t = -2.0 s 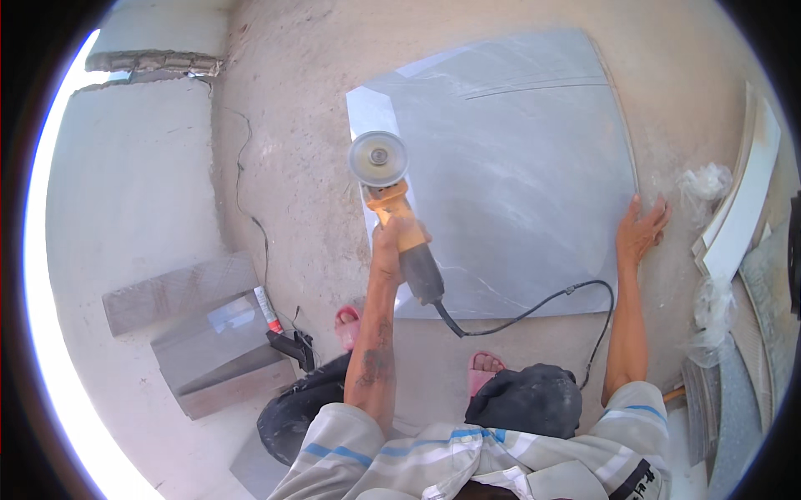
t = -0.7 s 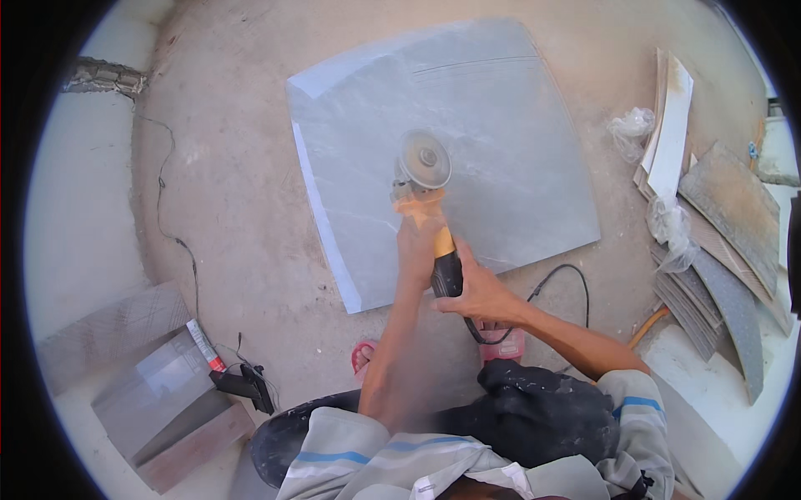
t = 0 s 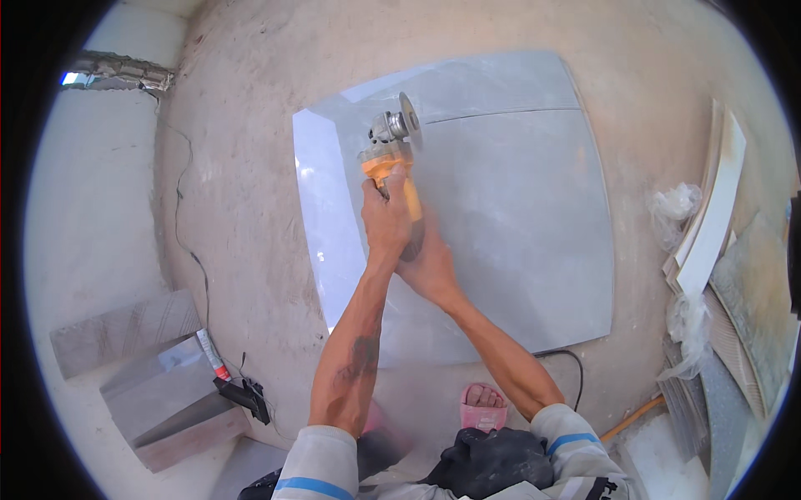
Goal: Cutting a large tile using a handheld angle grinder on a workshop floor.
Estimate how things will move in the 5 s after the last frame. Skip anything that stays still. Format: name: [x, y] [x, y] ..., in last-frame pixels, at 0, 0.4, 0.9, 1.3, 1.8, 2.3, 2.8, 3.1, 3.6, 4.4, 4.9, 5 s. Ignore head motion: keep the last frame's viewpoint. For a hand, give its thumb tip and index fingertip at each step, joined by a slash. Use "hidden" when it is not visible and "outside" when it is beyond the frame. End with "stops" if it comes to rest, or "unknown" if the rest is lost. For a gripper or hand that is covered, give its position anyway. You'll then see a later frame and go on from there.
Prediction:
orange and black angle grinder: [392, 172] [399, 168] [399, 165] [400, 163] [402, 163] [404, 166] [404, 172] [402, 176] [404, 181] [406, 187] [405, 195] [404, 197]
left hand: [399, 167]/[391, 179] [407, 162]/[397, 180] [405, 160]/[396, 180] [408, 159]/[394, 176] [412, 158]/[394, 177] [415, 160]/[392, 181] [416, 169]/[392, 188] [414, 173]/[392, 191] [416, 177]/[396, 197] [418, 183]/[393, 201] [418, 192]/[394, 211] [418, 195]/[394, 213]
right hand: [383, 251]/[421, 200] [385, 242]/[426, 196] [385, 244]/[423, 200] [385, 244]/[424, 199] [391, 242]/[426, 197] [391, 246]/[429, 195] [390, 256]/[430, 202] [390, 259]/[429, 208] [393, 265]/[433, 214] [394, 269]/[434, 217] [395, 278]/[434, 224] [395, 281]/[434, 228]

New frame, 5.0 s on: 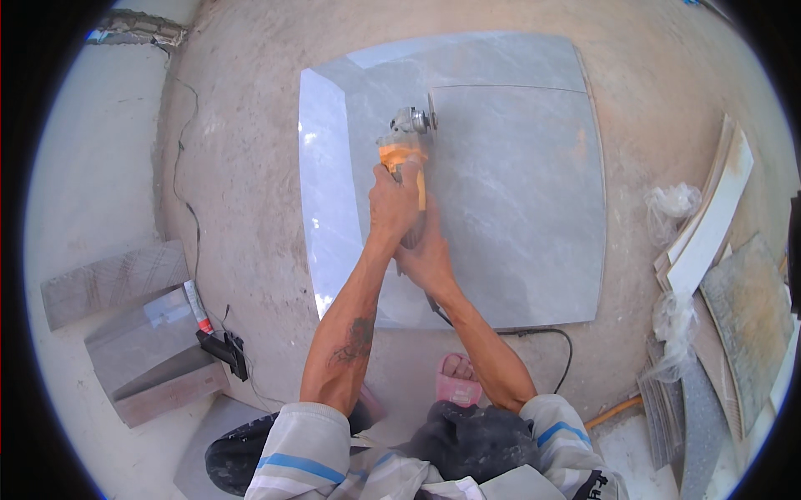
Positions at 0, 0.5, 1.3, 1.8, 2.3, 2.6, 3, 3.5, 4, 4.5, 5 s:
orange and black angle grinder: [403, 157] [404, 162] [323, 295] [395, 230] [402, 173] [405, 169] [405, 167] [405, 162] [404, 170] [408, 176] [406, 186]
left hand: [416, 155]/[392, 173] [416, 160]/[392, 177] [346, 301]/[329, 285] [409, 249]/[389, 230] [419, 179]/[394, 176] [421, 177]/[393, 176] [422, 174]/[393, 172] [426, 174]/[380, 163] [428, 182]/[382, 172] [431, 188]/[384, 181] [429, 197]/[392, 198]
right hand: [384, 238]/[429, 191] [384, 241]/[426, 195] [362, 380]/[371, 309] [380, 312]/[422, 255] [381, 254]/[427, 201] [381, 251]/[427, 200] [382, 249]/[427, 198] [378, 246]/[425, 185] [383, 255]/[427, 193] [389, 266]/[428, 201] [387, 275]/[426, 215]

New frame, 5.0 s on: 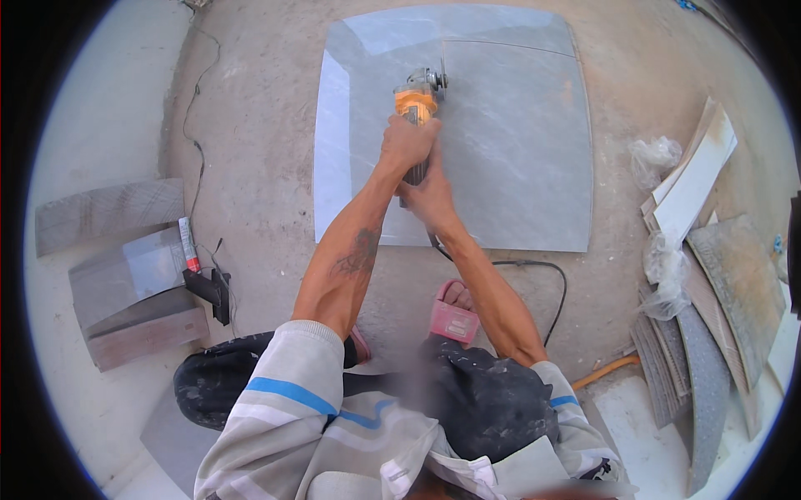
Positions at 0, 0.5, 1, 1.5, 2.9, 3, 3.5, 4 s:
orange and black angle grinder: [417, 107] [418, 113] [415, 120] [419, 129] [418, 149] [418, 151] [416, 160] [418, 172]
right hand: [393, 178]/[432, 133] [396, 186]/[436, 136] [391, 190]/[433, 144] [394, 201]/[434, 156] [398, 228]/[436, 178] [399, 229]/[436, 179] [393, 239]/[431, 195] [396, 251]/[433, 204]

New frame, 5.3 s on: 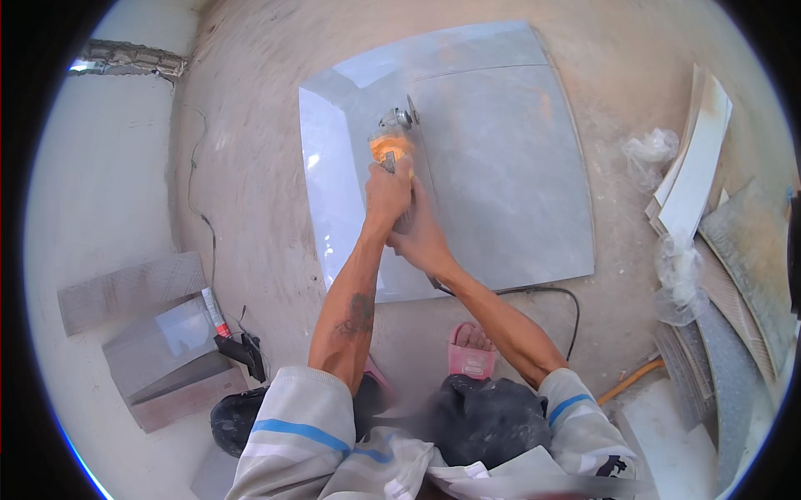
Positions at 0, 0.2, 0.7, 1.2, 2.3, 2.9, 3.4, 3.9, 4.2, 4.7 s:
orange and black angle grinder: [393, 155] [387, 137] [387, 116] [383, 117] [391, 131] [391, 139] [389, 131] stops
left hand: [406, 156]/[381, 172] [401, 137]/[375, 154] [394, 118]/[375, 136] [392, 120]/[373, 138] [405, 136]/[384, 148] [403, 143]/[384, 155] [401, 136]/[383, 148] [399, 131]/[382, 146] stops
right hand: [385, 230]/[418, 178] [375, 209]/[411, 161] [375, 189]/[407, 141] [377, 191]/[407, 141] [381, 207]/[417, 156] [381, 215]/[415, 165] [378, 207]/[414, 157] [380, 203]/[412, 151] stops

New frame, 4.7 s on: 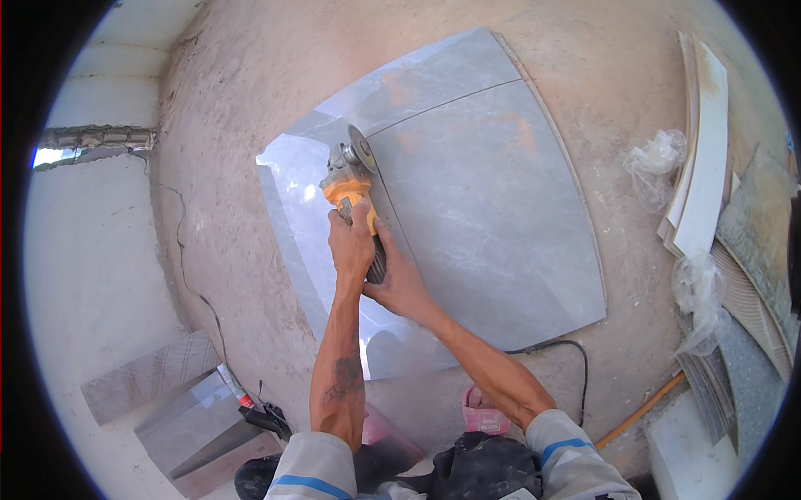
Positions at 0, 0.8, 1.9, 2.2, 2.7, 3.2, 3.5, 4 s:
orange and black angle grinder: [349, 195] [307, 313] [359, 325] [343, 281] [342, 181] [341, 181] [341, 184] [347, 188]
left hand: [361, 200]/[350, 214] [328, 321]/[314, 311] [376, 344]/[367, 330] [365, 300]/[346, 282] [360, 188]/[342, 188] [361, 186]/[342, 190] [364, 188]/[342, 191] [368, 196]/[345, 199]
right hand: [361, 282]/[383, 217] [356, 384]/[344, 324] [400, 403]/[409, 349] [359, 352]/[378, 297] [350, 270]/[374, 196] [349, 267]/[373, 194] [351, 268]/[374, 196] [357, 273]/[378, 205]

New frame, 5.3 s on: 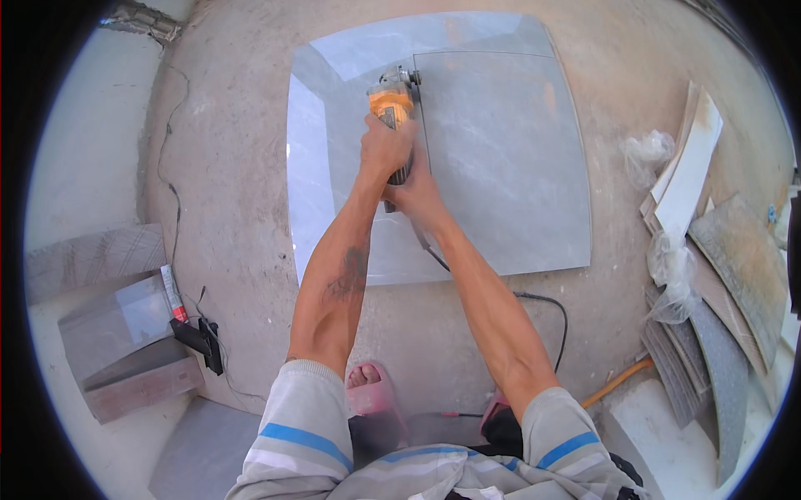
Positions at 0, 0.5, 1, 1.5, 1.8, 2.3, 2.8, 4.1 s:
orange and black angle grinder: [392, 110] [392, 117] [394, 124] [393, 131] [396, 138] [392, 147] [393, 149] [392, 165]
left hand: [412, 123]/[373, 123] [413, 131]/[370, 129] [413, 139]/[371, 134] [413, 147]/[372, 142] [414, 152]/[371, 145] unknown
right hand: [371, 184]/[409, 135] [373, 193]/[411, 142] [373, 202]/[411, 151] [374, 211]/[412, 157] [380, 217]/[415, 163] [381, 228]/[413, 173] [383, 232]/[416, 176] [381, 249]/[412, 195]

